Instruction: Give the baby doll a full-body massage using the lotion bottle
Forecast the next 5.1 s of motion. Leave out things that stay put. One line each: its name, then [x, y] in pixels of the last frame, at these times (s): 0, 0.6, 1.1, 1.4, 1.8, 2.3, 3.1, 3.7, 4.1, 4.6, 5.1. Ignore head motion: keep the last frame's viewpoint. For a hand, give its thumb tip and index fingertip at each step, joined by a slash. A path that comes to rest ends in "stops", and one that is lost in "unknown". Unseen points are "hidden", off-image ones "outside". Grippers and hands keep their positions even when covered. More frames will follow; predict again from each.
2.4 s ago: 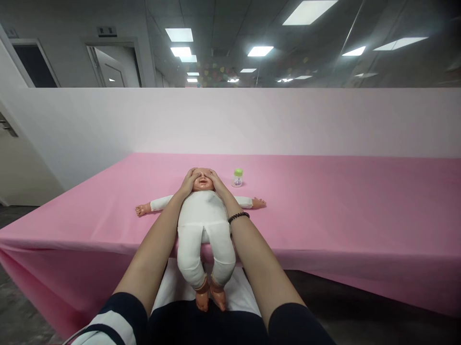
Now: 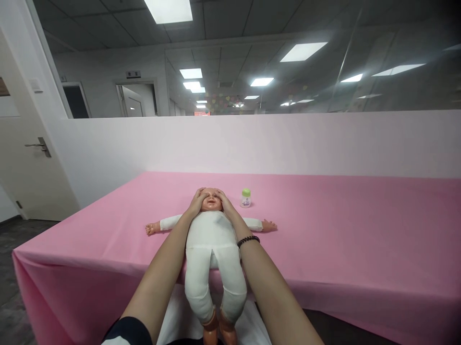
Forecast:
left hand: [207, 193]/[206, 188] [208, 193]/[206, 189] [206, 192]/[206, 189] [208, 193]/[206, 189] [207, 193]/[207, 189] [206, 192]/[207, 188] [214, 207]/[206, 187] [210, 204]/[205, 186] [214, 207]/[206, 187] stops
right hand: [215, 192]/[214, 189] [213, 194]/[214, 189] [215, 192]/[214, 189] [213, 193]/[213, 189] [214, 193]/[214, 189] [214, 192]/[214, 187] [212, 207]/[219, 188] stops

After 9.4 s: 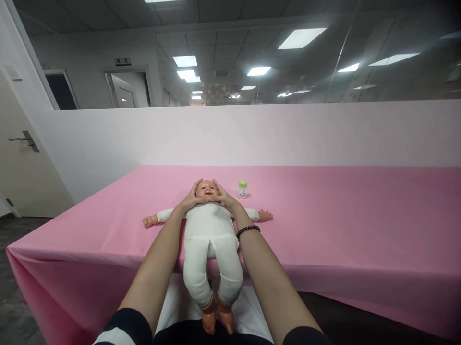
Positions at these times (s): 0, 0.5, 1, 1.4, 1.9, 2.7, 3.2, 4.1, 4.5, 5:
small lotion bottle with green cap: [243, 189] [243, 189] [243, 189] [243, 189] [243, 187] [235, 193] [227, 192] [227, 191] [226, 192] [230, 196]
left hand: [209, 199]/[202, 180] [207, 198]/[202, 179] [207, 198]/[202, 179] [207, 198]/[202, 179] [207, 196]/[202, 179] [201, 170]/[216, 172] [212, 174]/[230, 187] [211, 175]/[227, 188] [209, 174]/[227, 186] [187, 171]/[203, 167]
right hand: [209, 199]/[214, 180] [211, 198]/[213, 179] [211, 198]/[213, 179] [211, 194]/[212, 179] [236, 187]/[249, 179] [233, 188]/[234, 184] [226, 182]/[224, 189] [226, 182]/[224, 183] [227, 187]/[225, 189] [224, 198]/[229, 194]

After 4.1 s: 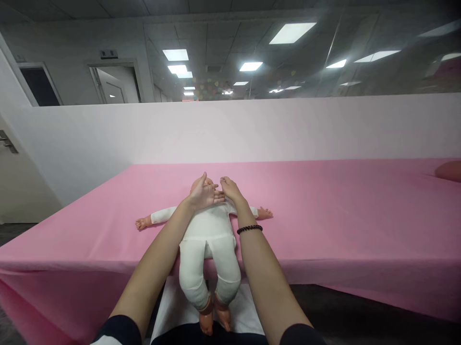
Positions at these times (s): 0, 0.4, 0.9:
left hand: [206, 172]/[223, 185] [204, 172]/[223, 184] [181, 169]/[197, 164]
right hand: [221, 179]/[219, 180] [223, 184]/[221, 186] [219, 195]/[225, 191]

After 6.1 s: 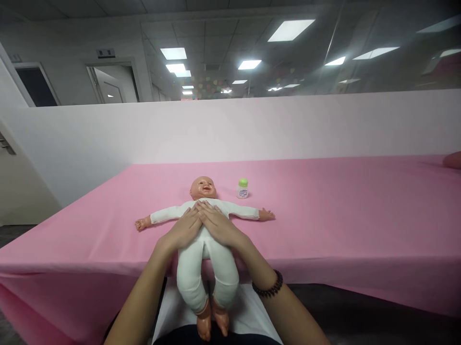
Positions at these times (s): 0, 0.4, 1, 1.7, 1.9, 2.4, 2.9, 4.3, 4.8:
left hand: [204, 217]/[212, 207] [202, 212]/[204, 202] [198, 214]/[200, 211] [203, 217]/[198, 203] [197, 215]/[194, 203] [201, 220]/[205, 209] [202, 218]/[198, 204] [198, 219]/[195, 205] [199, 222]/[204, 212]
right hand: [199, 213]/[193, 204] [200, 209]/[201, 199] [219, 209]/[212, 216] [205, 213]/[207, 202] [215, 212]/[217, 201] [212, 216]/[205, 218] [206, 217]/[207, 203] [208, 217]/[209, 203] [214, 218]/[206, 215]

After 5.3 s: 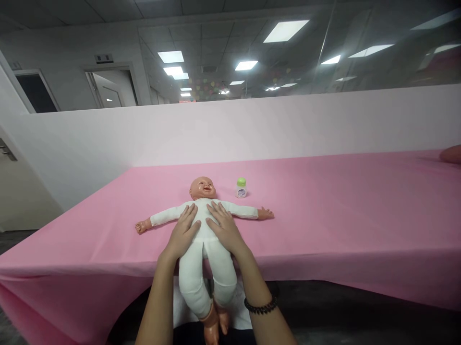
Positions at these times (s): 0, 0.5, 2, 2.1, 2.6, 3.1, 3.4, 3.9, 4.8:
left hand: [200, 221]/[199, 206] [194, 218]/[198, 210] [200, 223]/[207, 215] [202, 226]/[208, 214] [202, 223]/[200, 207] [193, 219]/[189, 206] [190, 219]/[187, 207] [193, 218]/[199, 212] [162, 221]/[158, 210]
right hand: [207, 218]/[206, 204] [220, 212]/[218, 207] [213, 218]/[205, 218] [210, 221]/[202, 216] [205, 220]/[204, 207] [215, 216]/[216, 203] [222, 218]/[219, 205] [221, 218]/[213, 213] [248, 212]/[251, 204]

